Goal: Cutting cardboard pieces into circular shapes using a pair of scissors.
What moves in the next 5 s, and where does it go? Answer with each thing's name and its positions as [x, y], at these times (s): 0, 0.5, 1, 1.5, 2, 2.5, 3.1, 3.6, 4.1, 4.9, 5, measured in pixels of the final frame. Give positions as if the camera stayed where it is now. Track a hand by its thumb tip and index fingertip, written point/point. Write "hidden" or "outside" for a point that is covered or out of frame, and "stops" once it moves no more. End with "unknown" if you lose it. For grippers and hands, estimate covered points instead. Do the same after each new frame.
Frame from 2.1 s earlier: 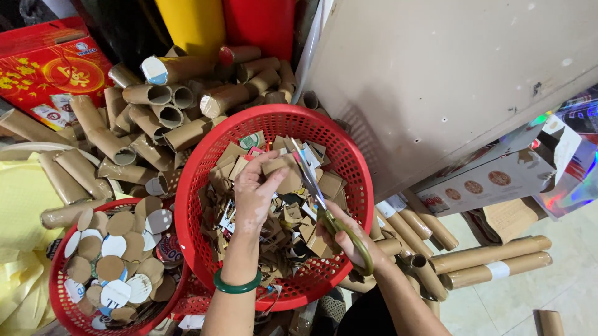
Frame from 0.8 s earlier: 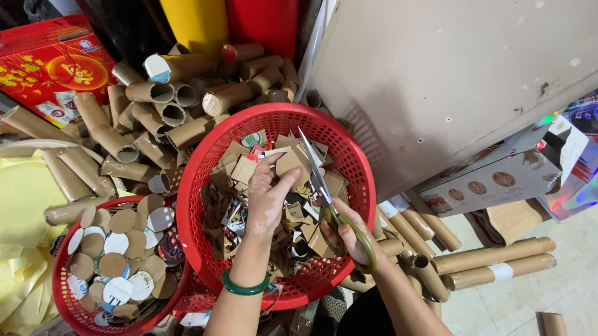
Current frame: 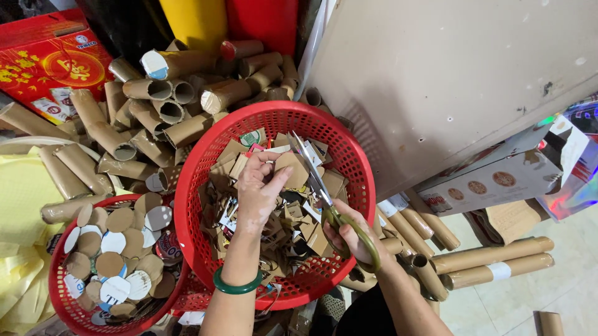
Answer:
large scissors with olive-green handles: [329, 206] [329, 204] [323, 207] [323, 207] [324, 211] [333, 199] [327, 203] [316, 209] [318, 206] [318, 200] [319, 199]
brown cardboard piece: [292, 171] [295, 173] [288, 180] [285, 183] [283, 187] [227, 214] [139, 258] stops
blue and white printed cardboard piece: hidden hidden hidden hidden hidden [263, 186] [264, 171] [279, 167] [281, 171] [281, 167] [279, 166]
left hand: [288, 169]/[281, 158] [288, 171]/[282, 160] [282, 174]/[281, 166] [280, 172]/[275, 169] [280, 176]/[274, 173] [124, 187]/[108, 185] [274, 186]/[250, 158] [273, 166]/[272, 160] [273, 166]/[275, 162] [289, 173]/[286, 163] [284, 172]/[283, 164]
right hand: [347, 228]/[317, 209] [359, 223]/[314, 209] [349, 231]/[310, 213] [348, 229]/[308, 201] [344, 234]/[314, 216] [344, 208]/[325, 205] [333, 217]/[316, 203] [325, 239]/[311, 190] [329, 226]/[306, 205] [332, 226]/[308, 197] [336, 224]/[305, 203]

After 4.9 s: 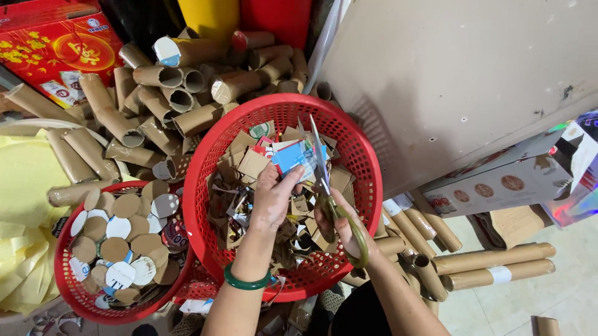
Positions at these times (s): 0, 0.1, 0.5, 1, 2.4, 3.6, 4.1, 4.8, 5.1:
blue and white printed cardboard piece: [293, 161] [291, 161] [292, 162] [295, 167] [288, 169] [297, 174] [292, 171] [291, 171] [291, 177]
left hand: [299, 169]/[297, 158] [295, 167]/[293, 159] [292, 167]/[292, 158] [292, 165]/[289, 153] [286, 160]/[275, 146] [297, 173]/[301, 162] [289, 169]/[290, 159] [288, 171]/[287, 163] [290, 182]/[289, 164]
right hand: [342, 224]/[317, 193] [346, 222]/[314, 199] [350, 228]/[315, 185] [351, 227]/[316, 191] [344, 226]/[312, 208] [364, 227]/[316, 201] [362, 228]/[322, 211] [347, 225]/[311, 206] [348, 225]/[309, 202]

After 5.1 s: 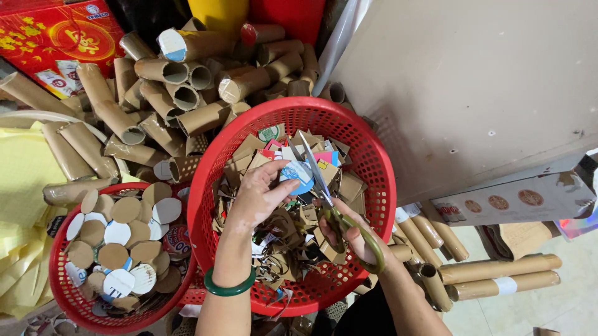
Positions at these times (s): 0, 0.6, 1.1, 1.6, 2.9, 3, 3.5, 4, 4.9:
large scissors with olive-green handles: [331, 205] [323, 203] [308, 211] [314, 215] [311, 223] [299, 228] [286, 230] [303, 218] [300, 225]
blue and white printed cardboard piece: [296, 177] [212, 177] [117, 272] stops
cardboard square with red and white print: hidden hidden hidden hidden [252, 196] [250, 190] [248, 186] [254, 184] [254, 184]
left hand: [296, 184]/[294, 165] [202, 178]/[193, 164] [250, 187]/[255, 172] [268, 178]/[264, 157] [236, 191]/[238, 183] [232, 189]/[233, 183] [260, 204]/[247, 183] [258, 207]/[251, 189] [220, 191]/[208, 186]
right hand: [357, 232]/[314, 204] [339, 225]/[313, 213] [321, 230]/[301, 210] [328, 233]/[304, 213] [322, 250]/[296, 217] [318, 254]/[292, 218] [300, 257]/[278, 227] [313, 237]/[293, 210] [308, 250]/[288, 216]

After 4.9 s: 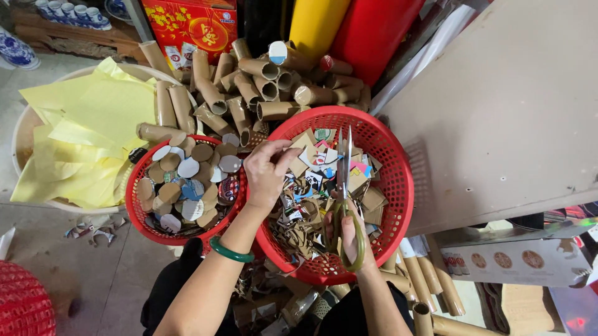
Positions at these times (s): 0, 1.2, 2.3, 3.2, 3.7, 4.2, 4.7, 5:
large scissors with olive-green handles: [343, 199] [331, 204] [329, 205] [327, 204] stops
brown cardboard piece with black back: [292, 159] [305, 164] [304, 167] [298, 166] [300, 167] [297, 165] [293, 171] [296, 164]
left hand: [296, 149]/[289, 143] [311, 168]/[298, 156] [302, 170]/[304, 154] [297, 169]/[299, 145] [297, 166]/[297, 155] [299, 167]/[297, 155] [299, 174]/[300, 161] [299, 166]/[300, 155]
right hand: [347, 215]/[332, 193] [337, 225]/[317, 195] [337, 233]/[319, 197] [342, 225]/[312, 207] [338, 230]/[311, 195] [337, 229]/[310, 205] [344, 231]/[310, 212] [341, 228]/[310, 212]

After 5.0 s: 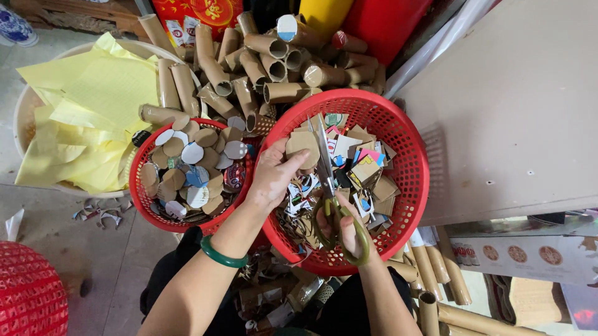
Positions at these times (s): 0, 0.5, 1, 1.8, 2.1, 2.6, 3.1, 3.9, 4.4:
large scissors with olive-green handles: [332, 194] [334, 195] [332, 194] [338, 191] [366, 179] [375, 183] [377, 186] [350, 186] [335, 188]
brown cardboard piece with black back: [303, 150] [301, 156] [301, 161] [267, 138] [236, 148] [186, 165] stops
left hand: [306, 154]/[307, 141] [307, 159]/[311, 147] [306, 167]/[308, 156] [264, 134]/[263, 126] [250, 132]/[242, 116] [298, 152]/[311, 131] [303, 142]/[300, 146] [311, 145]/[309, 137] [310, 147]/[305, 135]
right hand: [351, 222]/[317, 202] [357, 224]/[319, 200] [360, 222]/[316, 197] [353, 211]/[324, 200] [382, 189]/[351, 179] [385, 193]/[359, 184] [386, 193]/[362, 184] [361, 213]/[335, 174] [338, 219]/[328, 176]

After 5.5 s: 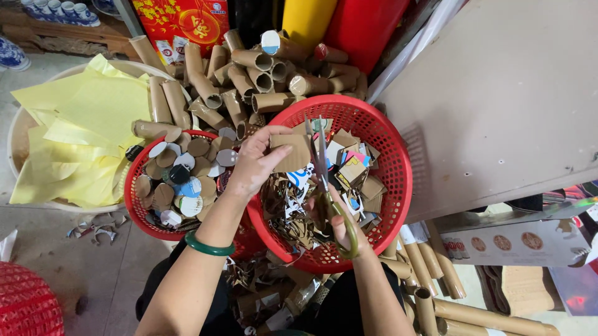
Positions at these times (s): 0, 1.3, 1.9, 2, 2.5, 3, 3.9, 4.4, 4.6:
brown cardboard piece: [291, 152] [280, 152] [298, 149] [295, 150] [298, 158] [288, 149] [290, 160] [288, 165] [289, 159]
left hand: [290, 148]/[289, 134] [285, 142]/[277, 132] [300, 158]/[301, 146] [298, 157]/[300, 145] [300, 166]/[304, 151] [289, 154]/[289, 145] [300, 162]/[298, 148] [294, 172]/[296, 160] [294, 166]/[297, 155]
right hand: [343, 220]/[312, 179] [337, 218]/[305, 199] [336, 216]/[309, 180] [336, 216]/[307, 182] [342, 222]/[310, 185] [340, 219]/[315, 205] [348, 223]/[310, 193] [351, 222]/[308, 201] [346, 222]/[308, 198]

